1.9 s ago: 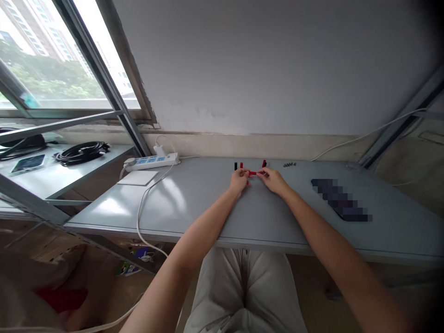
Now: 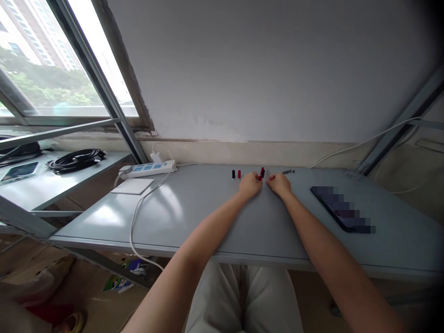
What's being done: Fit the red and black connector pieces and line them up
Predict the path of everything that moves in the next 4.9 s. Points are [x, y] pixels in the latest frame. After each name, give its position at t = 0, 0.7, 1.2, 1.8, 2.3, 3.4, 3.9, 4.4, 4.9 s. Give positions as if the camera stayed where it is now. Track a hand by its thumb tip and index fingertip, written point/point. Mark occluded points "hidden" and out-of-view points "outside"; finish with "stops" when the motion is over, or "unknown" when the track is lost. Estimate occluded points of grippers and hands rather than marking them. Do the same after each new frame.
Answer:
red connector piece: [239, 174] [239, 174] [239, 174] [243, 175] [246, 176] [249, 180] [259, 178] [262, 178] [262, 179]
left hand: [262, 182]/[261, 181] [263, 177]/[262, 178] [263, 180]/[263, 179] [242, 185]/[237, 166] [244, 178]/[246, 178] [250, 183]/[249, 180] [261, 181]/[261, 182] [265, 183]/[262, 183] [257, 175]/[257, 170]

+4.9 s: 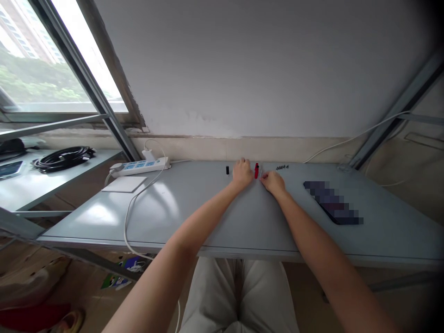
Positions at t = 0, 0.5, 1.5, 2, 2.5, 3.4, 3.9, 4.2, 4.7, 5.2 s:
black connector piece: [228, 170] [231, 172] [239, 175] [241, 176] [243, 178] [254, 177] [251, 180] stops
left hand: [250, 171]/[250, 166] [229, 175]/[233, 171] [237, 174]/[240, 175] [238, 173]/[240, 175] [243, 178]/[241, 178] [257, 183]/[253, 178] [252, 180]/[253, 179] [245, 178]/[245, 178] stops
right hand: [261, 179]/[262, 179] [261, 179]/[263, 179] [246, 177]/[246, 174] [254, 180]/[253, 178] [262, 182]/[263, 182] [257, 183]/[261, 181] [260, 182]/[262, 182] [260, 182]/[259, 181] stops

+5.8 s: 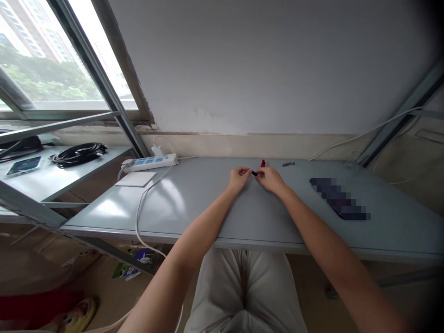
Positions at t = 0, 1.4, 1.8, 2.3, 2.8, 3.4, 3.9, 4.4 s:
red connector piece: [263, 170] [263, 170] [263, 170] [261, 170] [254, 173] stops
black connector piece: [254, 173] [229, 168] stops
left hand: [252, 172]/[251, 173] [231, 172]/[226, 170] [259, 181]/[262, 168] [259, 175]/[260, 173] [251, 174]/[252, 175] [248, 177]/[248, 178] [252, 177]/[251, 178] [252, 177]/[251, 178]
right hand: [257, 177]/[254, 176] [271, 177]/[273, 178] [268, 177]/[272, 177] [267, 175]/[270, 174] [267, 175]/[269, 174] stops

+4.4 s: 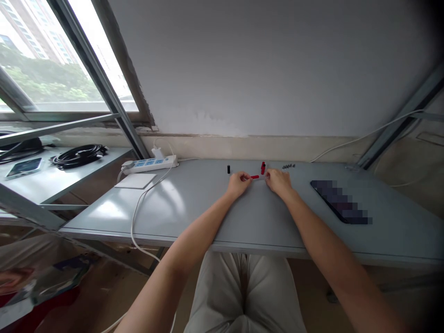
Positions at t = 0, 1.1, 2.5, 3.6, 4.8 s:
red connector piece: [263, 170] [263, 170] [263, 170] [264, 169] [258, 180]
red connector piece: [255, 177] [254, 175] [242, 168] stops
left hand: [252, 179]/[251, 181] [251, 182]/[258, 179] [238, 175]/[236, 176] [263, 179]/[264, 163] [254, 180]/[253, 181]
right hand: [268, 178]/[266, 177] [257, 181]/[256, 178] [243, 174]/[243, 173] [275, 175]/[275, 168] [270, 178]/[271, 175]

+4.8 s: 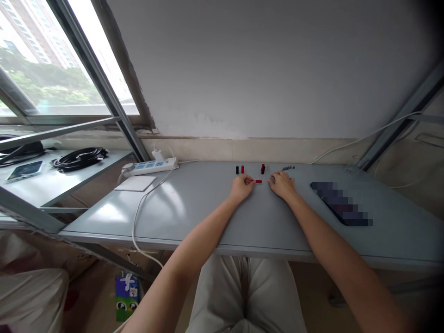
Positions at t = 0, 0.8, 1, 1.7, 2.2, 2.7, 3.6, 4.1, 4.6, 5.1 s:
red connector piece: [258, 182] [253, 179] [252, 178] [256, 180] [251, 173] [248, 169] stops
left hand: [254, 182]/[253, 183] [250, 180]/[248, 181] [248, 180]/[248, 180] [253, 179]/[253, 179] [244, 173]/[244, 173] [235, 171]/[236, 173] [247, 176]/[249, 177] [248, 176]/[250, 177] [260, 187]/[262, 183] [264, 181]/[264, 164]
right hand: [270, 180]/[271, 177] [266, 183]/[262, 179] [266, 181]/[262, 179] [261, 183]/[257, 177] [251, 179]/[251, 179] [248, 175]/[248, 174] unknown

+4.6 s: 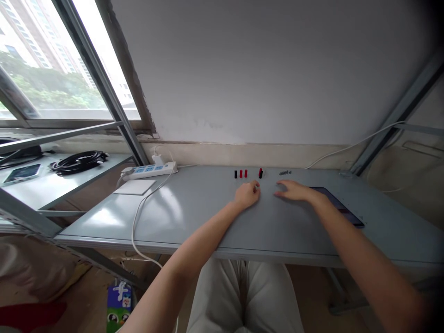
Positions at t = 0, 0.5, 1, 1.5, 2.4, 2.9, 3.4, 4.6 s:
black connector piece: [260, 175] [258, 177] [255, 180] [252, 183] [251, 180] [256, 181] [257, 181] [253, 173]
left hand: [258, 190]/[260, 187] [261, 185]/[261, 169] [258, 177]/[260, 176] [249, 183]/[248, 183] [248, 181]/[247, 182] [252, 181]/[251, 183] [255, 182]/[252, 183] [245, 182]/[245, 185]

